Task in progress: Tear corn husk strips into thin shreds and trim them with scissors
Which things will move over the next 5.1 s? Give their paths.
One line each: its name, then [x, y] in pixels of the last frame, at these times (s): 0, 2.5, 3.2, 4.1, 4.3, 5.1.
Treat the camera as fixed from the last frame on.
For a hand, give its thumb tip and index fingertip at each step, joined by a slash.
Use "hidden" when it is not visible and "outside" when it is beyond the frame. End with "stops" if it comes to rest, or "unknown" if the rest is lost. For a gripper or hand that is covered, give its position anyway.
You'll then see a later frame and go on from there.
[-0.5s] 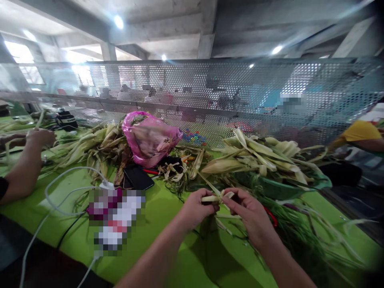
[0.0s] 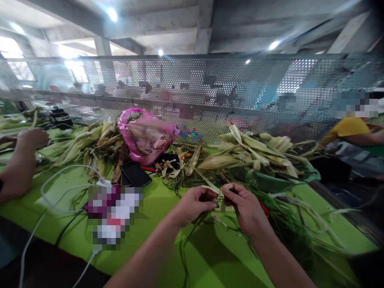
tied corn husk bunch: [220, 198] [228, 193] [228, 191] [218, 186] [222, 188] [231, 192]
right hand: [222, 188]/[226, 192] [239, 181]/[241, 185] [232, 183]/[234, 186] [221, 187]/[222, 183] [229, 185]/[229, 184] [241, 184]/[244, 181]

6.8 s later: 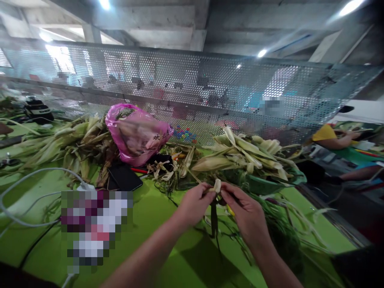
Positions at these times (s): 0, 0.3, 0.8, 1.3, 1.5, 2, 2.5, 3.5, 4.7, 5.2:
tied corn husk bunch: [215, 197] [212, 195] [208, 195] [206, 195] [202, 191] [211, 195] [213, 197] [212, 195] [213, 198] [213, 199]
left hand: [218, 192]/[221, 193] [218, 188]/[214, 189] [220, 191]/[212, 192] [216, 195]/[210, 192] [209, 189]/[206, 193] [215, 187]/[208, 189] [213, 195]/[211, 193] [217, 197]/[213, 190] [215, 203]/[219, 194] [217, 204]/[218, 196]
right hand: [220, 193]/[218, 185] [218, 193]/[219, 190] [219, 194]/[217, 196] [217, 194]/[216, 198] [217, 195]/[216, 195] [215, 196]/[215, 192] [216, 195]/[216, 192] [230, 189]/[223, 183] [222, 192]/[225, 190] [220, 192]/[224, 191]

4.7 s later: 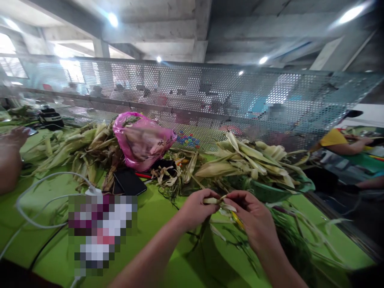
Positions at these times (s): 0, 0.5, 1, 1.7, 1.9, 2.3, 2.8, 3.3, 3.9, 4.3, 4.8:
tied corn husk bunch: [217, 205] [216, 205] [216, 206] [218, 208] [218, 208] [217, 208] [215, 204] [225, 208] [216, 197] [212, 198] [220, 203]
left hand: [219, 209]/[223, 201] [220, 211]/[222, 202] [219, 212]/[222, 201] [228, 213]/[222, 203] [228, 213]/[222, 203] [227, 210]/[220, 203] [223, 204]/[218, 199] [237, 219]/[224, 210] [219, 193]/[216, 202] [213, 192]/[215, 199] [226, 205]/[223, 203]
right hand: [225, 198]/[228, 197] [224, 199]/[228, 197] [223, 201]/[225, 201] [226, 200]/[229, 201] [225, 200]/[230, 201] [223, 202]/[225, 201] [225, 201]/[222, 194] [229, 197]/[233, 197] [219, 201]/[221, 203] [215, 206]/[218, 210] [227, 197]/[226, 198]

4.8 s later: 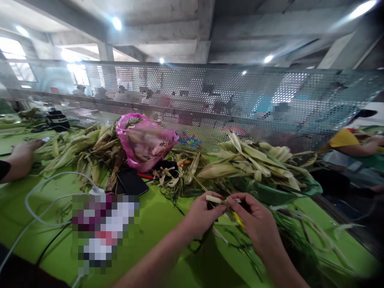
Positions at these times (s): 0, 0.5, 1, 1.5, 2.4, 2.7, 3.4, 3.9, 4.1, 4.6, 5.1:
tied corn husk bunch: [221, 204] [223, 206] [218, 203] [210, 207] [192, 218] stops
narrow corn husk strip: hidden hidden hidden hidden [202, 181] [195, 185] [191, 173] [193, 173] [190, 175] [190, 168] [190, 168]
pale tapered corn husk: hidden hidden hidden hidden [210, 248] [210, 248] [210, 248] [210, 248] [210, 248] [218, 193] [219, 187]
left hand: [228, 206]/[224, 204] [229, 208]/[226, 206] [223, 203]/[219, 201] [219, 205]/[217, 204] [203, 189]/[197, 198] [203, 189]/[200, 191] [202, 189]/[199, 189] [193, 186]/[192, 186] [190, 183]/[189, 177] [197, 184]/[199, 182] [209, 187]/[218, 196]
right hand: [228, 199]/[228, 199] [227, 198]/[228, 202] [228, 201]/[229, 197] [222, 201]/[223, 202] [211, 191]/[213, 194] [202, 197]/[205, 193] [204, 201]/[204, 195] [206, 207]/[204, 204] [206, 212]/[203, 213] [216, 195]/[217, 191] [221, 190]/[224, 185]

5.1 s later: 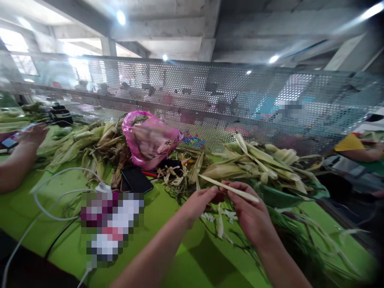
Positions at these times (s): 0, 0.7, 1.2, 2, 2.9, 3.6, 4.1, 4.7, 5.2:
pale tapered corn husk: [230, 189] [201, 183] [205, 182] [206, 180] [209, 178] [208, 178] [222, 178] [216, 179] [218, 179]
left hand: [217, 188]/[225, 198] [207, 182]/[205, 186] [213, 193]/[214, 185] [217, 191]/[210, 191] [217, 190]/[208, 191] [217, 192]/[207, 190] [223, 198]/[214, 194] [220, 195]/[211, 194] [222, 194]/[213, 197]
right hand: [231, 192]/[233, 187] [209, 201]/[213, 201] [213, 196]/[211, 200] [213, 195]/[216, 191] [212, 199]/[214, 199] [214, 199]/[214, 195] [219, 197]/[221, 195] stops

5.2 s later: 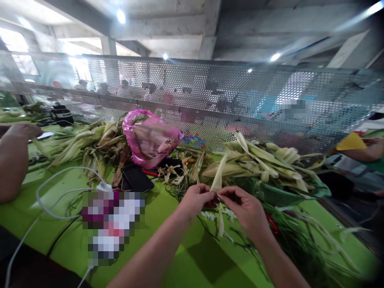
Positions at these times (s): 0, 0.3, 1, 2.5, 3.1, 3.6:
left hand: [222, 192]/[213, 195] [218, 193]/[210, 194] [216, 192]/[210, 195] [220, 191]/[212, 195] [213, 194]/[210, 193] [219, 193]/[213, 196]

